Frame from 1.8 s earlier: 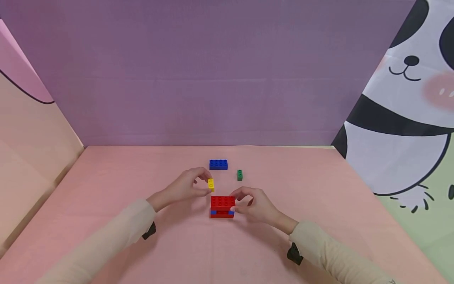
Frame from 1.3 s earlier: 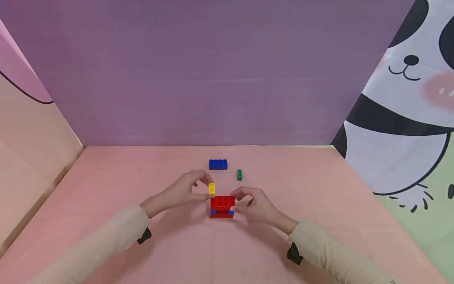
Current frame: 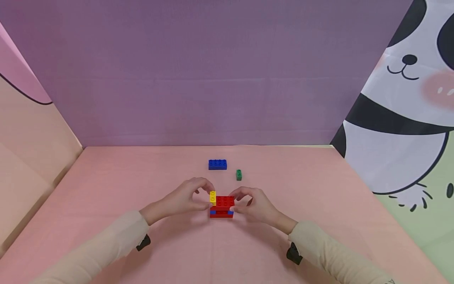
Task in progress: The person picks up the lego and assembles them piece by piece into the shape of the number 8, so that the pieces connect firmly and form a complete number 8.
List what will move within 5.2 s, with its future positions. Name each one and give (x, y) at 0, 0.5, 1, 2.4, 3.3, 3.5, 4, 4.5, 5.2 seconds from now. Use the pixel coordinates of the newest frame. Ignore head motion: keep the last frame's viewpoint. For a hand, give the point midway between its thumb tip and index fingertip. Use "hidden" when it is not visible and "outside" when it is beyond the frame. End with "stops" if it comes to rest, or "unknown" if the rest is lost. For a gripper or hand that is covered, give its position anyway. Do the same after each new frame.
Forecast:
right hand: (238, 199) (238, 200) (238, 199) (238, 199) (239, 200) (239, 200) (244, 188) (248, 176) (248, 170)

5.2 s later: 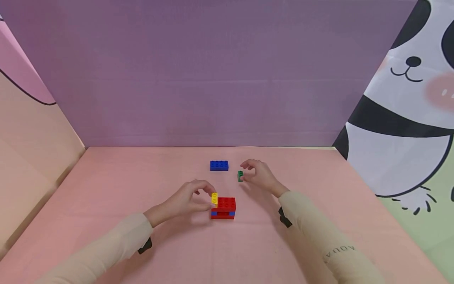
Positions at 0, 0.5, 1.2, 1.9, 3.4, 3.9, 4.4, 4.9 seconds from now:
small green lego brick: (240, 176) (241, 175) (241, 176) (242, 182) (236, 197) stops
right hand: (249, 171) (249, 174) (248, 175) (250, 181) (244, 196) (242, 198) stops

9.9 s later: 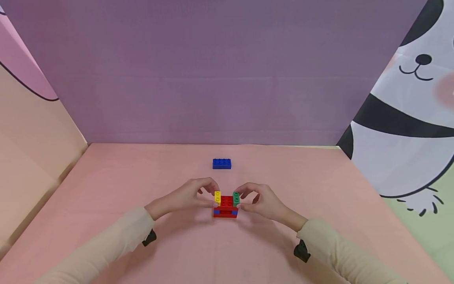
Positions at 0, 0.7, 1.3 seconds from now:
left hand: (227, 196) (226, 179) (223, 171)

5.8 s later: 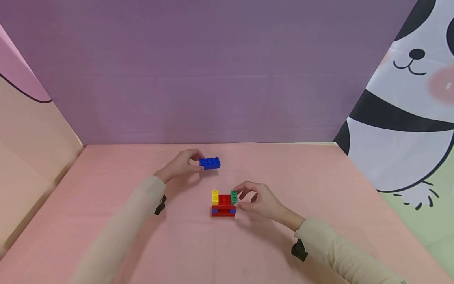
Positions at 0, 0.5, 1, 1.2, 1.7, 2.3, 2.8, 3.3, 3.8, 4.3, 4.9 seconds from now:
long blue lego brick: (210, 163) (212, 170) (217, 176) (218, 176) (222, 183) (224, 191) stops
left hand: (214, 163) (215, 170) (219, 175) (219, 176) (223, 182) (225, 189) stops

